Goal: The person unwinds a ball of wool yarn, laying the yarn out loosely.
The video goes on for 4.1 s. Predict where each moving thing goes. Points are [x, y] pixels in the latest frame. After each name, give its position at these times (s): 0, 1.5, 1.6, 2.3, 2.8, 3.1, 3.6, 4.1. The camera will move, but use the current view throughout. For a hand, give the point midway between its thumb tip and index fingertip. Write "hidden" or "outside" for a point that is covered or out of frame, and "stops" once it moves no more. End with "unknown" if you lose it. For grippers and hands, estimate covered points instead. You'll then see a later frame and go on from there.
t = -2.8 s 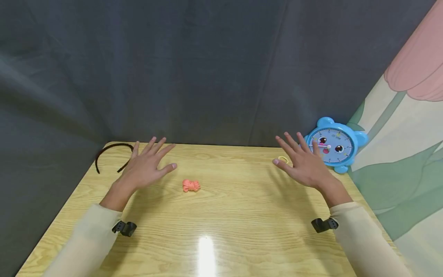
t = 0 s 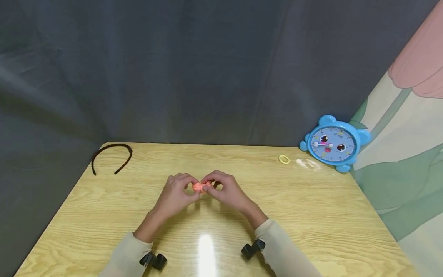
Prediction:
coral-pink yarn bundle: [200, 187] [197, 184] [197, 184] [191, 180] [186, 179] [185, 179] stops
left hand: [205, 191] [200, 187] [199, 187] [194, 184] [189, 184] [187, 183] stops
right hand: [207, 187] [244, 177] [247, 176] [268, 172] [283, 169] [295, 167] [314, 165] [331, 164]

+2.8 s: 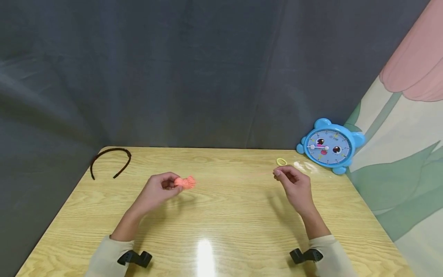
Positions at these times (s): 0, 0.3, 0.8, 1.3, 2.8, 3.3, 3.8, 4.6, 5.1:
coral-pink yarn bundle: [185, 182] [184, 183] [182, 181] [181, 181] [176, 180] [168, 180] [175, 182] [181, 186] [182, 185]
left hand: [188, 187] [186, 186] [185, 186] [184, 186] [177, 184] [170, 183] [177, 185] [184, 190] [184, 190]
right hand: [280, 172] [292, 169] [310, 167] [327, 166] [379, 158] [377, 167] [364, 182] [350, 191] [346, 180]

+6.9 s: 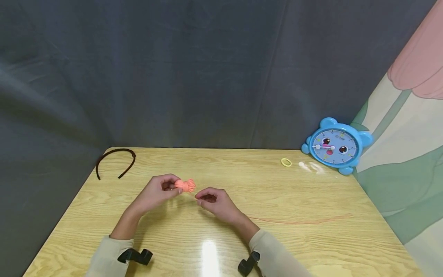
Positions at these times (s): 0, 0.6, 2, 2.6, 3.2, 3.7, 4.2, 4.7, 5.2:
coral-pink yarn bundle: [185, 185] [184, 185] [182, 185] [181, 184] [180, 184] [180, 184] [179, 184] [179, 183] [172, 179]
left hand: [188, 189] [187, 189] [184, 188] [184, 188] [182, 188] [182, 187] [182, 186] [182, 186] [175, 183]
right hand: [202, 200] [210, 197] [266, 168] [291, 163] [318, 157] [340, 154] [364, 153] [379, 159] [387, 171]

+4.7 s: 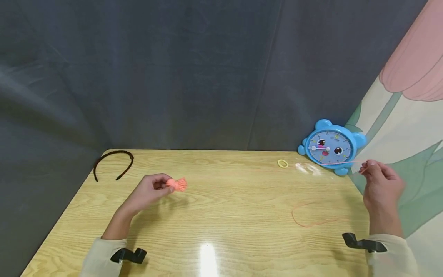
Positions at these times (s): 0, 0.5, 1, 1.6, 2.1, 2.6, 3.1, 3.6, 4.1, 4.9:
coral-pink yarn bundle: [176, 184] [170, 180] [161, 176] [167, 180] [171, 181] [173, 182] stops
left hand: [179, 187] [173, 184] [164, 179] [170, 183] [173, 185] stops
right hand: [372, 160] [380, 171] [379, 184] [363, 190] [356, 185] [313, 168] [254, 171] [222, 178] [201, 188] [217, 181]

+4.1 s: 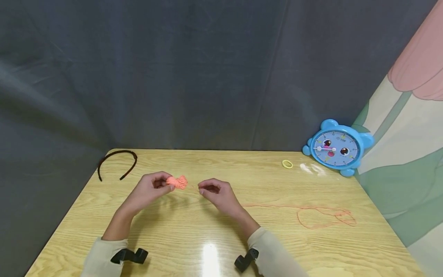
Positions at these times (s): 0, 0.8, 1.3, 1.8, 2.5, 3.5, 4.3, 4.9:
right hand: [205, 188] [220, 181] [240, 177] [258, 170] [280, 161] [313, 155] [342, 156] [360, 156]

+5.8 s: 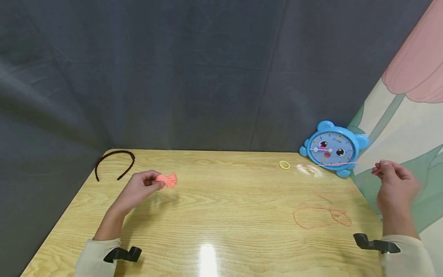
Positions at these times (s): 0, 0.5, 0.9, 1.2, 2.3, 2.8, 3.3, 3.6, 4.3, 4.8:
left hand: [169, 183] [166, 181] [163, 182] [160, 180] [165, 180] [166, 180] stops
right hand: [385, 159] [395, 163] [404, 165] [414, 169] [354, 188] [313, 169] [252, 170] [227, 174] [191, 190] [188, 198]

